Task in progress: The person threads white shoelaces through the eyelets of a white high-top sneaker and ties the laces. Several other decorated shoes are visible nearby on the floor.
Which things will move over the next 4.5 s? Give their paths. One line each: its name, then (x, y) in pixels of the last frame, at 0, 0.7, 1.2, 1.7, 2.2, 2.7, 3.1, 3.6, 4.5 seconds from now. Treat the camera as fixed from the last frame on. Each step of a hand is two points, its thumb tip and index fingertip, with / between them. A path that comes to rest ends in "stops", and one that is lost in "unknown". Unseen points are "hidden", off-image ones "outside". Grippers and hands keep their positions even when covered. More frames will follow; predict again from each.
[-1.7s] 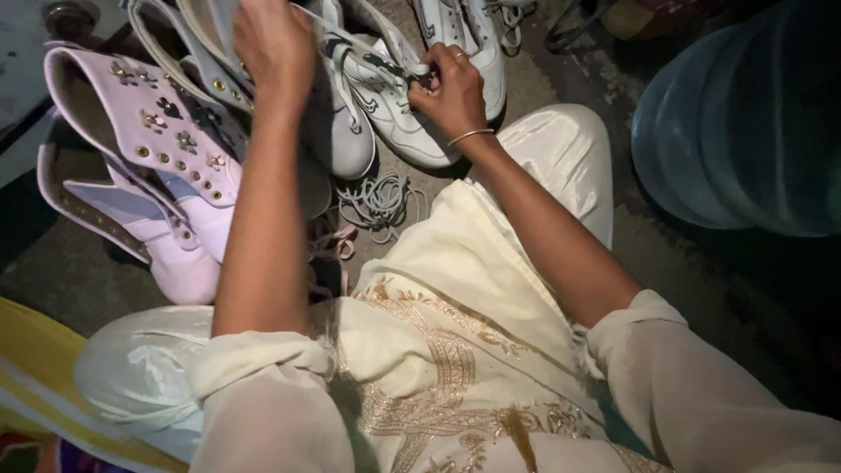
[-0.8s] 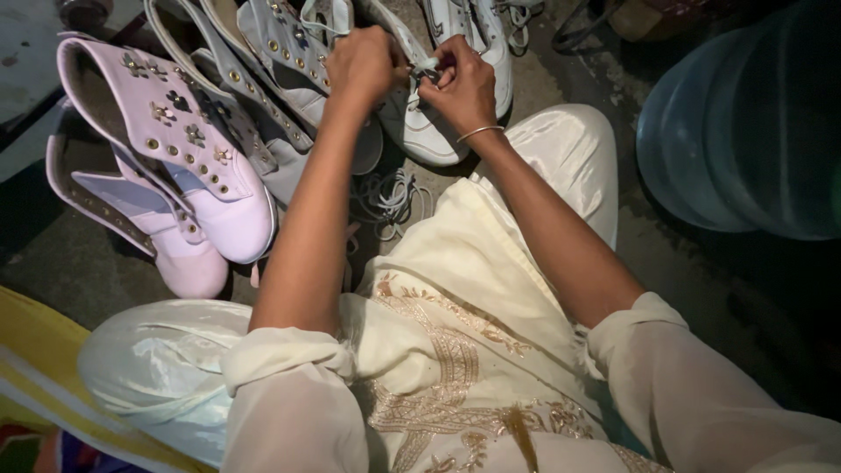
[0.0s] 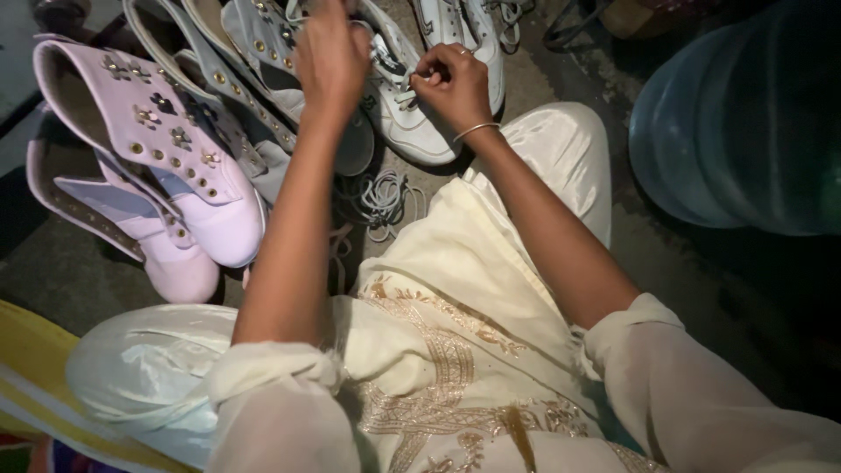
white shoelace: (388, 68) (403, 77) (397, 71) (397, 75) (390, 67) (396, 74) (363, 58) (402, 79) (389, 65)
left hand: (355, 29)/(343, 17) (396, 73)/(382, 36) (375, 40)/(372, 35) (381, 62)/(385, 43) (359, 27)/(363, 16) (365, 80)/(375, 54) (299, 9)/outside (398, 83)/(374, 47) (369, 30)/(367, 32)
right hand: (417, 76)/(426, 68) (417, 66)/(425, 50) (410, 91)/(423, 50) (414, 89)/(421, 44) (415, 85)/(419, 39) (425, 68)/(411, 43) (428, 87)/(402, 66) (428, 90)/(403, 64) (407, 78)/(415, 70)

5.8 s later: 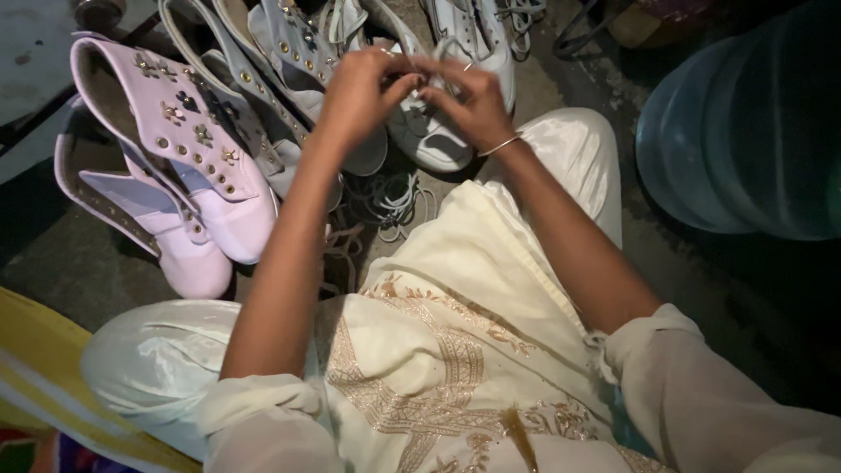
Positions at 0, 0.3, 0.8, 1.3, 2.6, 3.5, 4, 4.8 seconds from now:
white shoelace: (419, 81) (432, 56) (429, 83) (431, 89) (416, 98) (415, 104) (419, 97) (435, 67)
left hand: (414, 79)/(410, 68) (393, 66)/(390, 60) (401, 78)/(396, 54) (397, 76)/(396, 71) (397, 103)/(403, 85) (398, 103)/(401, 90) (399, 103)/(402, 89) (399, 109)/(408, 92)
right hand: (432, 85)/(431, 61) (479, 40)/(474, 23) (451, 65)/(451, 58) (451, 69)/(453, 70) (419, 86)/(409, 71) (418, 91)/(414, 87) (425, 72)/(422, 68) (480, 3)/(484, 6)

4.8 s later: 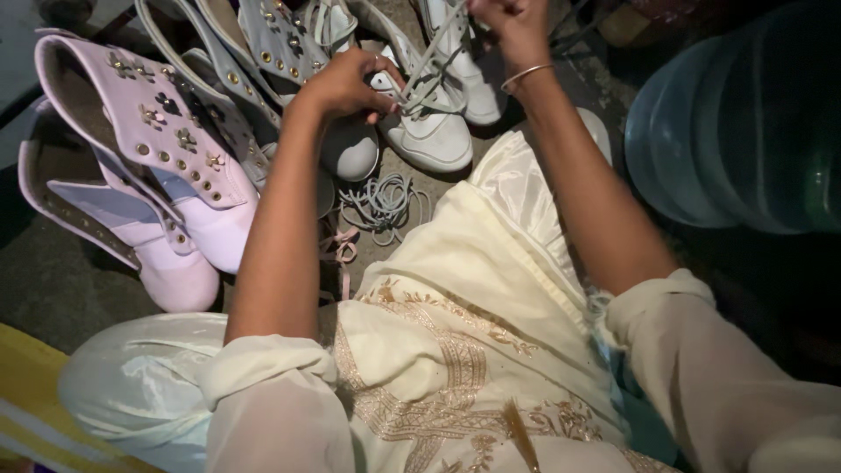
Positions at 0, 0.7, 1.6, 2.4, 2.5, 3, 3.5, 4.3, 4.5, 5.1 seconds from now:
white shoelace: (428, 68) (419, 87) (409, 93) (384, 69) (394, 77) (384, 73) (395, 76) (384, 71) (401, 81) (394, 68)
left hand: (393, 111)/(402, 94) (391, 62)/(400, 51) (394, 53)/(372, 50) (359, 7)/(340, 17) (384, 30)/(361, 36) (344, 6)/(339, 20) (383, 56)/(364, 40) (348, 16)/(332, 19) (398, 58)/(369, 43) (374, 48)/(366, 42)
right hand: (473, 3)/(478, 7) (428, 135)/(432, 62) (435, 106)/(433, 87) (427, 144)/(437, 60) (428, 142)/(432, 64) stops

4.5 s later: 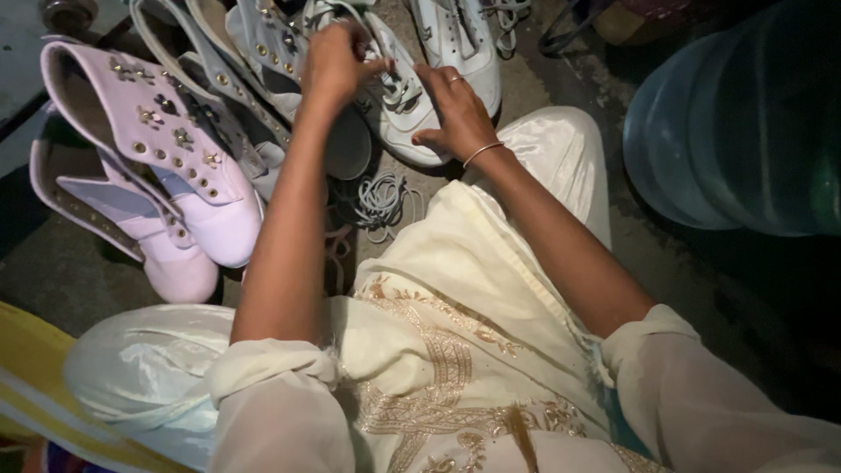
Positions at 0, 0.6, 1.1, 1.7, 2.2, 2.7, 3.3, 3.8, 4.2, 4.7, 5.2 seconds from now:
white shoelace: (392, 81) (385, 68) (386, 77) (398, 91) (388, 85) (386, 87) (389, 87) (392, 84) (390, 95) (412, 104) (404, 108)
left hand: (389, 59)/(360, 44) (365, 48)/(357, 43) (373, 50)/(354, 23) (379, 95)/(383, 76) (368, 94)/(372, 68) (390, 104)/(376, 91) (393, 102)/(385, 90) (373, 76)/(384, 69) (372, 87)/(390, 80) (387, 100)/(388, 85) (381, 85)/(383, 83)
right hand: (418, 143)/(419, 67) (417, 142)/(419, 66) (413, 91)/(400, 67) (409, 94)/(407, 80) (393, 102)/(401, 85) (398, 99)/(403, 87) (402, 99)/(408, 93) (394, 114)/(406, 91) (396, 108)/(409, 103) (423, 89)/(416, 77) (421, 103)/(417, 98)

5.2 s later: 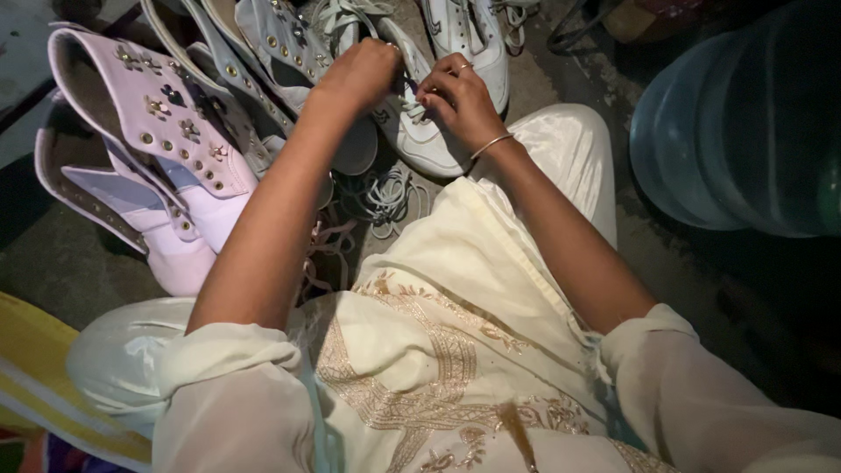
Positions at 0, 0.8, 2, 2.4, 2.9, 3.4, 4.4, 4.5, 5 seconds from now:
white shoelace: (411, 102) (422, 103) (421, 97) (419, 97) (409, 83) (451, 67) (478, 57) (472, 65) (444, 70)
left hand: (388, 80)/(390, 78) (416, 115)/(408, 96) (407, 92)/(396, 88) (402, 91)/(405, 82) (402, 66)/(407, 55) (407, 119)/(405, 92) (442, 88)/(442, 85) (419, 105)/(423, 103) (454, 90)/(445, 66)
right hand: (429, 98)/(425, 93) (441, 98)/(437, 87) (433, 85)/(440, 72) (431, 81)/(439, 68) (425, 98)/(421, 77) (511, 24)/(490, 18) (541, 17)/(526, 11) (544, 18)/(531, 15) (445, 61)/(427, 60)

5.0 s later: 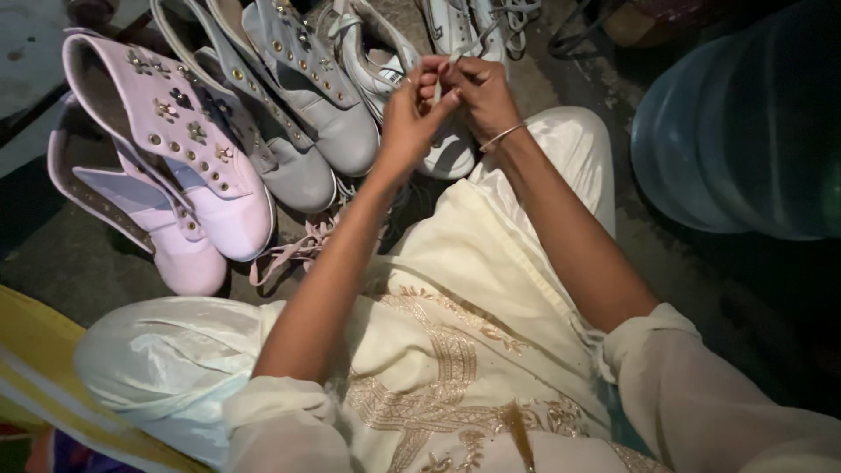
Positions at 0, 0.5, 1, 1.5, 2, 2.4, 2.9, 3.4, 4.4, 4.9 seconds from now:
white shoelace: (444, 74) (448, 93) (444, 139) (422, 102) (418, 102) (423, 100) (415, 105) (410, 99) (416, 102) (416, 91)
left hand: (454, 93)/(445, 70) (404, 138)/(406, 140) (411, 71)/(396, 64) (412, 66)/(399, 73) (403, 82)/(401, 67) (406, 80)/(401, 73) (404, 78)/(399, 76) (404, 70)/(397, 66) (407, 68)/(394, 49) (402, 76)/(401, 72)
right hand: (445, 64)/(428, 64) (516, 30)/(503, 19) (459, 54)/(453, 58) (432, 78)/(437, 73) (419, 78)/(429, 73) (439, 63)/(431, 61) (422, 88)/(424, 61) (426, 81)/(429, 61) (420, 87)/(426, 67) (426, 80)/(429, 62)

